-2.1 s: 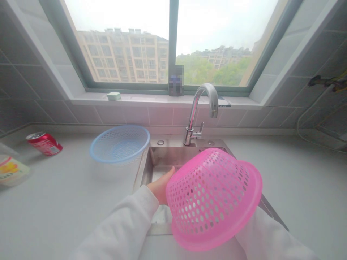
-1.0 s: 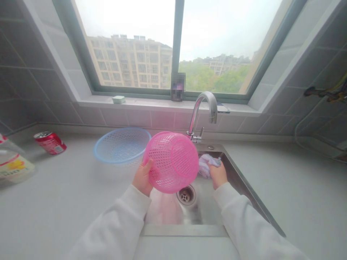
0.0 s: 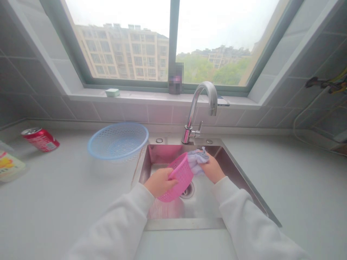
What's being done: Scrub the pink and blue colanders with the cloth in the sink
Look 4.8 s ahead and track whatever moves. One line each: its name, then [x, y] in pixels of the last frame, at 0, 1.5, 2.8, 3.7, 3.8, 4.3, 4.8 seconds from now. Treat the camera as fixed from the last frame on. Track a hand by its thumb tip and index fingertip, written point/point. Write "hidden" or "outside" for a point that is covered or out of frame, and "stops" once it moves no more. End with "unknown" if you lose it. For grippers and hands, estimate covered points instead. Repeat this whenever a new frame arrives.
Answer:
pale lavender cloth: [197, 161] [202, 158] [199, 161] [201, 161] [201, 159] [191, 171] [195, 166]
left hand: [175, 182]/[172, 183] [176, 183]/[172, 184] [174, 178]/[173, 180] [173, 174]/[172, 178] [172, 174]/[172, 177] [172, 171]/[166, 177] [172, 171]/[166, 177]
right hand: [196, 159]/[193, 155] [200, 155]/[197, 154] [196, 160]/[193, 156] [197, 157]/[198, 153] [198, 156]/[199, 152] [189, 167]/[187, 162] [191, 164]/[189, 159]

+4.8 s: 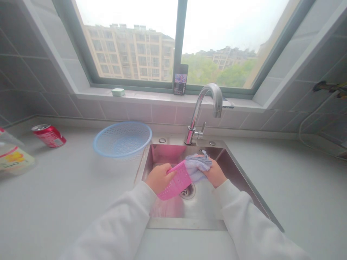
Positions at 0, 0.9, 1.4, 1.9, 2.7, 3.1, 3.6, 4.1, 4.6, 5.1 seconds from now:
pink plastic colander: [176, 180] [177, 179] [180, 176] [181, 174] [178, 182] [179, 176] [180, 175] [178, 178] [182, 173] [184, 177]
pale lavender cloth: [197, 167] [200, 165] [204, 162] [210, 160] [200, 166] [204, 163] [204, 164] [197, 169] [210, 162] [209, 162]
left hand: [175, 171]/[168, 176] [176, 176]/[168, 177] [176, 172]/[166, 176] [172, 167]/[173, 172] [173, 167]/[174, 172] [171, 164]/[171, 168] [172, 165]/[172, 169] [173, 166]/[172, 170] [170, 165]/[167, 171] [171, 170]/[171, 176]
right hand: [193, 165]/[192, 160] [196, 162]/[195, 157] [201, 159]/[200, 155] [207, 153]/[209, 154] [198, 163]/[197, 158] [200, 161]/[198, 157] [201, 161]/[200, 157] [193, 167]/[191, 163] [207, 158]/[208, 155] [207, 160]/[206, 157]

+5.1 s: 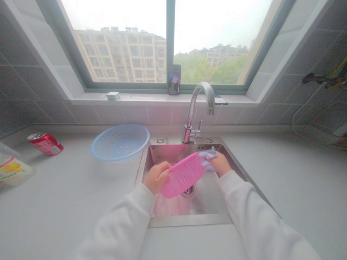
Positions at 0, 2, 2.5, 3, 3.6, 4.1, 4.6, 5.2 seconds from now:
pink plastic colander: [183, 175] [182, 179] [176, 179] [179, 178] [181, 176] [176, 178] [184, 175] [181, 174]
pale lavender cloth: [208, 159] hidden [194, 170] [201, 159] [207, 158] [195, 169] [201, 164] [207, 159]
left hand: [170, 169]/[171, 175] [175, 174]/[171, 177] [175, 173]/[179, 173] [172, 168]/[171, 173] [173, 169]/[169, 174] [172, 168]/[169, 173] [172, 170]/[176, 173] [172, 165]/[166, 172]

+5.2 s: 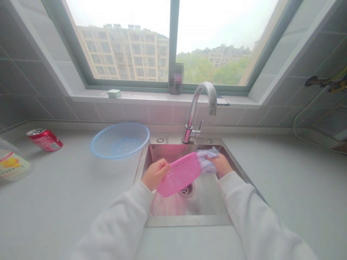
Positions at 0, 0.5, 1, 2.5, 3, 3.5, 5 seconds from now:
pink plastic colander: [180, 174] [178, 178] [175, 181] [182, 173] [180, 177] [173, 181] [179, 179]
pale lavender cloth: [207, 160] [204, 161] [192, 170] hidden hidden [188, 176] [207, 161]
left hand: [171, 165]/[165, 172] [173, 168]/[173, 172] [175, 168]/[171, 174] [171, 165]/[170, 168] [175, 170]/[171, 173] [176, 170]/[178, 175] [173, 171]/[175, 175]
right hand: [205, 156]/[205, 153] [202, 157]/[202, 154] [189, 169]/[187, 163] unknown

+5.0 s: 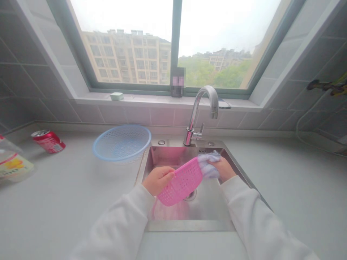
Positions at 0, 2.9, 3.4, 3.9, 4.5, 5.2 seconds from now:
pink plastic colander: [181, 182] [191, 178] [185, 183] [184, 180] [178, 182] [180, 177]
pale lavender cloth: [209, 164] hidden [214, 164] [210, 165] [203, 169] [208, 164]
left hand: [175, 174]/[176, 178] [170, 179]/[170, 193] [178, 174]/[176, 179] [177, 175]/[177, 177] [175, 169]/[167, 177] [171, 167]/[163, 175]

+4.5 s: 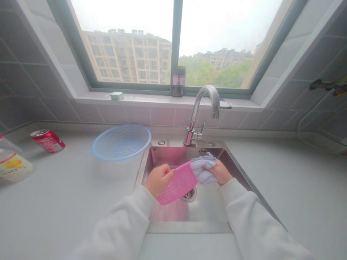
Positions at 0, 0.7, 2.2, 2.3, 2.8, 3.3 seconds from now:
pale lavender cloth: [203, 170] [209, 164] [208, 166] [204, 167] [195, 171] [200, 167]
left hand: [175, 169]/[167, 178] [171, 167]/[163, 176] [180, 178]/[182, 178] [178, 177]/[180, 177] [178, 176]/[181, 174] [177, 174]/[182, 174]
right hand: [200, 165]/[199, 161] [203, 159]/[203, 156] [202, 159]/[201, 158] [201, 161]/[201, 158] [193, 170]/[191, 166] [197, 166]/[196, 162]

